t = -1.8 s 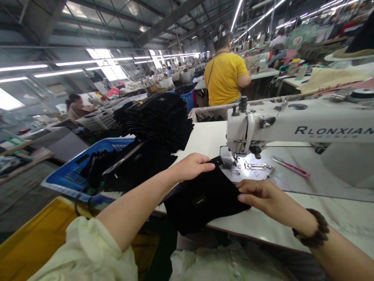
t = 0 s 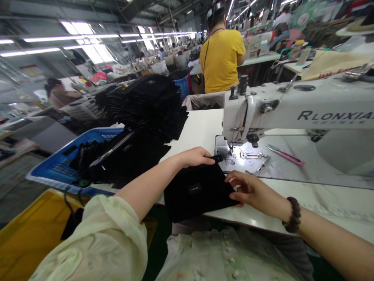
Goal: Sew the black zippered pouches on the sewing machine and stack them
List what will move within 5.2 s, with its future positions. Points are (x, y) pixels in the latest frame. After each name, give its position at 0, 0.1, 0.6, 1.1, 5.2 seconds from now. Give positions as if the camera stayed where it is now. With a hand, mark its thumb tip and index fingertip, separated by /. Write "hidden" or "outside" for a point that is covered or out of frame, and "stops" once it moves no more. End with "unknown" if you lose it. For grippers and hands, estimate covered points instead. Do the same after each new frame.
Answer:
black zippered pouch: (198, 189) (198, 190) (209, 184) (212, 182) (207, 152)
left hand: (216, 163)/(211, 167) (216, 163)/(212, 167) (221, 162)/(221, 164) (222, 161)/(224, 164) (229, 166)/(231, 160)
right hand: (229, 196)/(227, 183) (230, 197)/(226, 187) (244, 190)/(229, 191) (247, 187)/(231, 189) (245, 164)/(250, 164)

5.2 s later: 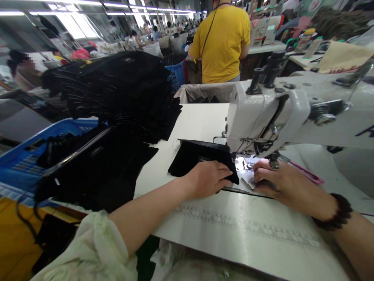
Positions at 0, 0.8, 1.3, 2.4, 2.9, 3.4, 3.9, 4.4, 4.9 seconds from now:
left hand: (231, 183)/(233, 174) (226, 167)/(223, 178) (234, 182)/(237, 176) (233, 176)/(236, 176) (230, 170)/(232, 170) (233, 179)/(234, 179) (233, 179)/(233, 180) (233, 182)/(232, 181) (231, 178)/(233, 177)
right hand: (251, 182)/(256, 180) (242, 182)/(238, 182) unknown

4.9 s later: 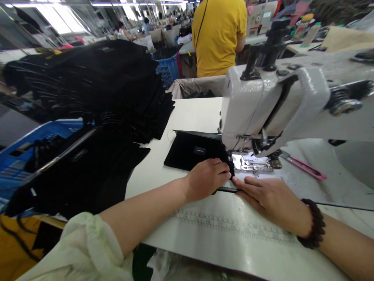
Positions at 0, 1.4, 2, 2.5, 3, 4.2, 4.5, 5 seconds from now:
black zippered pouch: (199, 154) (197, 142) (206, 203) (208, 205) (209, 205) (218, 209) (216, 202) (211, 198)
left hand: (228, 178)/(230, 176) (229, 160)/(227, 160) (212, 198)/(210, 177) (221, 191)/(224, 167) (214, 195)/(231, 174) (220, 196)/(232, 177) (221, 194)/(232, 174) (224, 241)/(235, 228)
right hand: (239, 191)/(232, 181) (238, 188)/(232, 174) (238, 191)/(231, 180) (240, 198)/(232, 187) (234, 201)/(231, 190) (238, 203)/(226, 196) (240, 202)/(226, 197) (260, 272)/(241, 252)

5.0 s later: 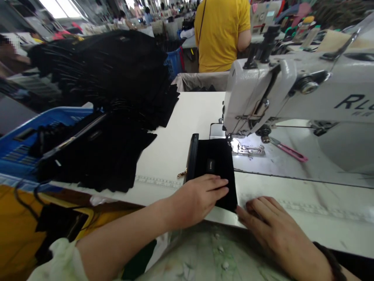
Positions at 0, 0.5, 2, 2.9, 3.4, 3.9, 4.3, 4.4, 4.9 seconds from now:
black zippered pouch: (212, 172) (214, 174) (213, 174) (211, 148) (211, 138) (210, 128) (209, 127) stops
left hand: (221, 200)/(231, 193) (226, 210)/(234, 203) (229, 216)/(231, 211) (221, 178)/(227, 174) (221, 161)/(226, 157) (222, 146)/(225, 146) (222, 145)/(225, 145) (222, 145)/(225, 144) (221, 143)/(221, 140)
right hand: (248, 221)/(234, 210) (244, 225)/(237, 222) (250, 226)/(236, 217) (239, 184)/(233, 184) (232, 167)/(230, 158) (230, 166)/(229, 156) stops

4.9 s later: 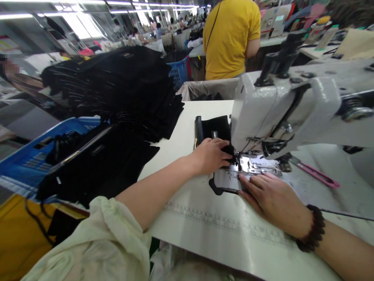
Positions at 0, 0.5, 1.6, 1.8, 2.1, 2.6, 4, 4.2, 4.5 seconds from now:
black zippered pouch: (213, 139) (208, 185) (202, 173) (200, 171) (201, 174) (202, 179) (207, 165) (207, 162) (208, 157)
left hand: (229, 160)/(229, 156) (238, 202)/(232, 178) (232, 189)/(240, 176) unknown
right hand: (239, 190)/(239, 177) (254, 197)/(243, 191) (241, 187)/(237, 181) (237, 185)/(240, 184) unknown

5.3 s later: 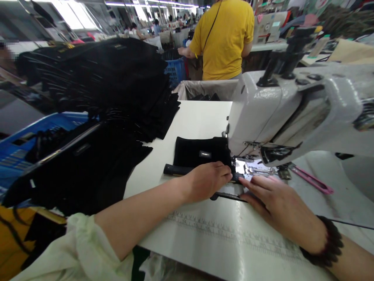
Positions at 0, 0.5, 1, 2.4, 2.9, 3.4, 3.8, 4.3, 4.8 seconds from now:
black zippered pouch: (202, 158) (203, 153) (203, 151) (211, 103) hidden hidden hidden hidden hidden
black zippered pouch: (106, 152) (106, 152) (106, 152) (106, 152) (109, 162) (62, 157) outside outside (197, 249)
left hand: (223, 182)/(232, 177) (223, 173)/(229, 170) (223, 171)/(229, 169) (188, 133)/(194, 127) (73, 144)/(70, 141) outside unknown
right hand: (244, 192)/(238, 181) (244, 186)/(237, 172) (243, 185)/(236, 171) unknown

